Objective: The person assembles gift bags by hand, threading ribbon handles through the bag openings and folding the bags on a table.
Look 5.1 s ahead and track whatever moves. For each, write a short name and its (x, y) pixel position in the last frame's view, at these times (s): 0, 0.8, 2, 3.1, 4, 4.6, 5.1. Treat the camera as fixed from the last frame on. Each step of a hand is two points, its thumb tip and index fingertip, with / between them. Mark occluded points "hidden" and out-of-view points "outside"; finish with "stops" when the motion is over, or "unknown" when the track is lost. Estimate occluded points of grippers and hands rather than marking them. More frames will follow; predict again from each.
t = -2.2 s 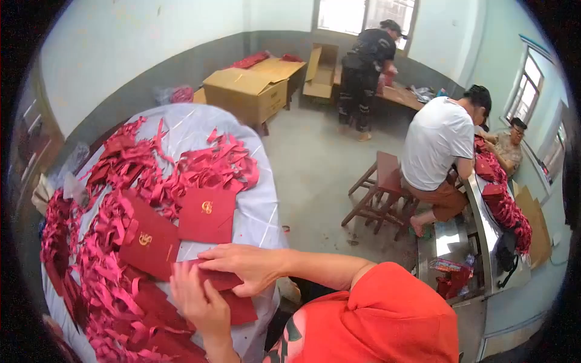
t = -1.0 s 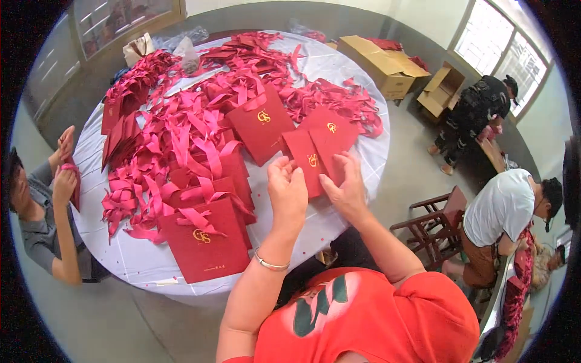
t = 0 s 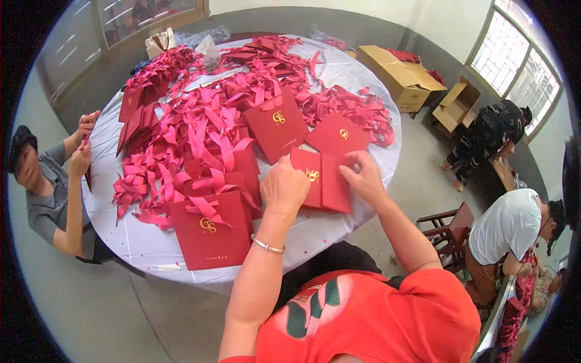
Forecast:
red paper gift bag with gold logo: (320, 181) (333, 195) (322, 199) (321, 207) (323, 206) (322, 206) (332, 222)
pink satin ribbon: hidden hidden hidden hidden hidden (329, 117) (350, 152)
left hand: (294, 170)/(288, 165) (310, 185)/(307, 181) (302, 180)/(295, 180) (304, 187)/(295, 187) (308, 184)/(297, 185) (303, 183)/(299, 182) (323, 194)/(328, 193)
right hand: (342, 170)/(347, 157) (319, 100)/(328, 104) (332, 95)/(327, 102) (331, 131)/(330, 127) (320, 109)/(323, 108) (324, 133)/(324, 136) (338, 182)/(338, 174)

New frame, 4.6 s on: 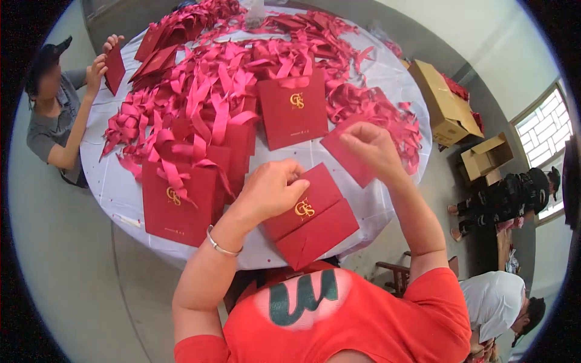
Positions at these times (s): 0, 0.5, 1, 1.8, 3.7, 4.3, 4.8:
red paper gift bag with gold logo: (309, 216) (312, 240) (312, 239) (314, 240) (317, 243) stops
pink satin ribbon: (354, 120) (362, 170) (352, 161) (350, 165) (351, 169) stops
left hand: (298, 183)/(295, 180) (313, 206)/(320, 206) (310, 210)/(316, 207) (310, 214)/(316, 208) (309, 216)/(317, 211) (309, 220)/(319, 216) (312, 221)/(325, 213)
right hand: (342, 137)/(341, 139) (336, 198)/(339, 189) (329, 200)/(326, 182) (331, 202)/(331, 186) (329, 209)/(330, 200) (328, 209)/(329, 202) (334, 205)/(336, 196)

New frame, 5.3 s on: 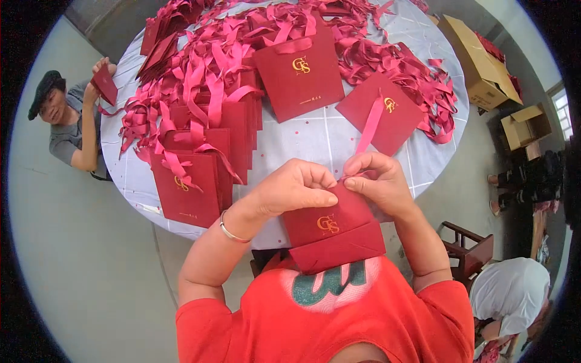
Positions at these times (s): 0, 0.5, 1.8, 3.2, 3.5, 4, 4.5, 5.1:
pink satin ribbon: (366, 142) (366, 142) (366, 154) (352, 187) (375, 199) (366, 192) (360, 185) (357, 185)
left hand: (330, 201)/(336, 195) (332, 195)/(332, 193) (328, 181)/(333, 186) (331, 191)/(330, 186) (337, 201)/(336, 193) (331, 202)/(330, 195) (331, 200)/(331, 193) (331, 192)/(325, 186)
right hand: (346, 183)/(349, 173) (344, 183)/(348, 172) (347, 191)/(352, 185) (343, 178)/(350, 178) (343, 196)/(364, 190) (332, 156)/(335, 160) (338, 130)/(338, 136) (358, 143)/(373, 144)

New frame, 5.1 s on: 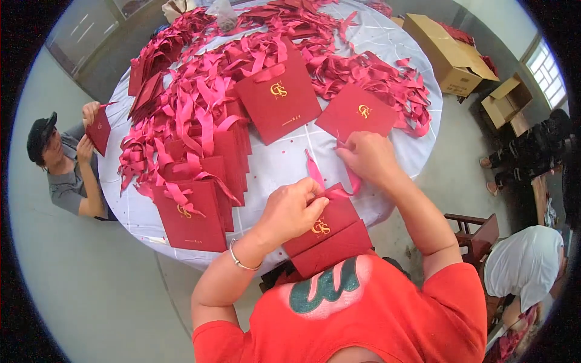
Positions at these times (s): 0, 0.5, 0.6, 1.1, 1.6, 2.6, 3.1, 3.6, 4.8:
pink satin ribbon: (346, 191) (346, 190) (346, 193) (319, 184) (344, 192) (343, 193) (338, 189) (348, 195) (318, 173)
left hand: (322, 200)/(315, 196) (320, 197)/(314, 195) (316, 198)/(315, 194) (307, 206)/(316, 200) (304, 213)/(313, 210) (320, 219)/(320, 217) (315, 213)/(318, 213) (314, 211)/(319, 210) (312, 214)/(315, 213)
right hand: (340, 152)/(354, 150) (398, 158)/(399, 147) (382, 168)/(384, 153) (330, 195)/(330, 190) (348, 190)/(350, 186) (345, 192)/(348, 188) (341, 210)/(341, 202) (332, 219)/(330, 214) (323, 210)/(330, 203)

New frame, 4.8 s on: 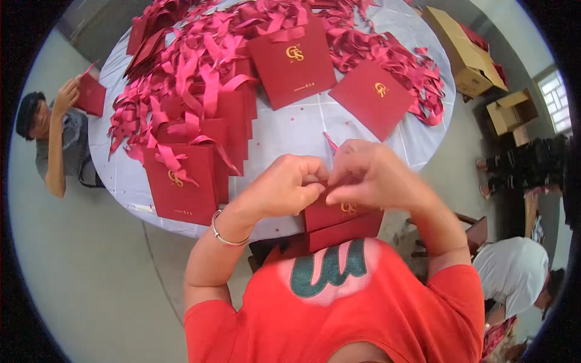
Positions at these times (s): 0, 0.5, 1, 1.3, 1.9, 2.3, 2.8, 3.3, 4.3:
red paper gift bag with gold logo: (342, 213) (346, 214) (347, 212) (346, 214) (345, 214) (344, 213) (344, 211) (349, 163) (339, 170)
pink satin ribbon: (333, 146) (366, 183) (351, 207) (347, 201) (344, 198) (339, 187) (345, 186) (331, 129) (338, 110)
left hand: (320, 189)/(324, 189) (323, 197)/(318, 186) (321, 198)/(317, 188) (321, 198)/(317, 188) (318, 198)/(321, 188) (321, 197)/(325, 189) (321, 192)/(325, 186) (306, 144)/(308, 139) (294, 136)/(291, 132)
right hand: (335, 187)/(343, 181) (334, 188)/(317, 183) (320, 148)/(322, 133) (320, 134)/(322, 124) (327, 144)/(323, 139) (326, 118)/(325, 118) (349, 127)/(358, 119) (397, 170)/(399, 145) (325, 212)/(312, 193)

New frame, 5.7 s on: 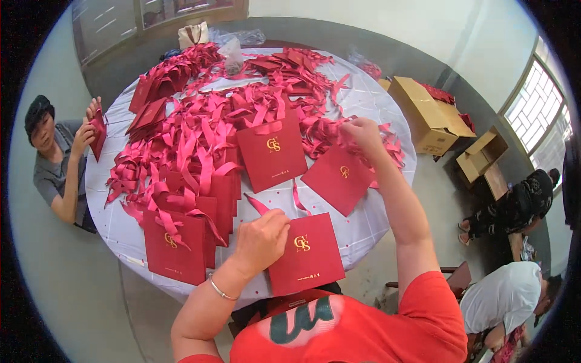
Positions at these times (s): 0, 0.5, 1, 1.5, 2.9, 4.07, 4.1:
red paper gift bag with gold logo: (304, 254) (302, 253) (303, 260) (303, 254) (299, 257) (305, 270) (305, 270)
pink satin ribbon: (297, 200) (255, 203) (259, 211) (293, 204) (287, 202) (295, 212) (295, 212)
pink satin ribbon: (340, 133) (319, 179) (309, 189) (390, 195) (371, 243) (374, 231) (374, 230)
left hand: (285, 228)/(285, 224) (292, 218)/(298, 220) (298, 243)/(304, 241) (285, 226)/(285, 208) (304, 224)/(309, 226) (312, 243)/(315, 244) (313, 244)/(314, 245)
right hand: (341, 126)/(344, 128) (295, 204)/(296, 204) (301, 244)/(292, 236) (412, 191)/(412, 187) (315, 252)/(317, 245) (321, 236)/(321, 232) (321, 236)/(321, 232)

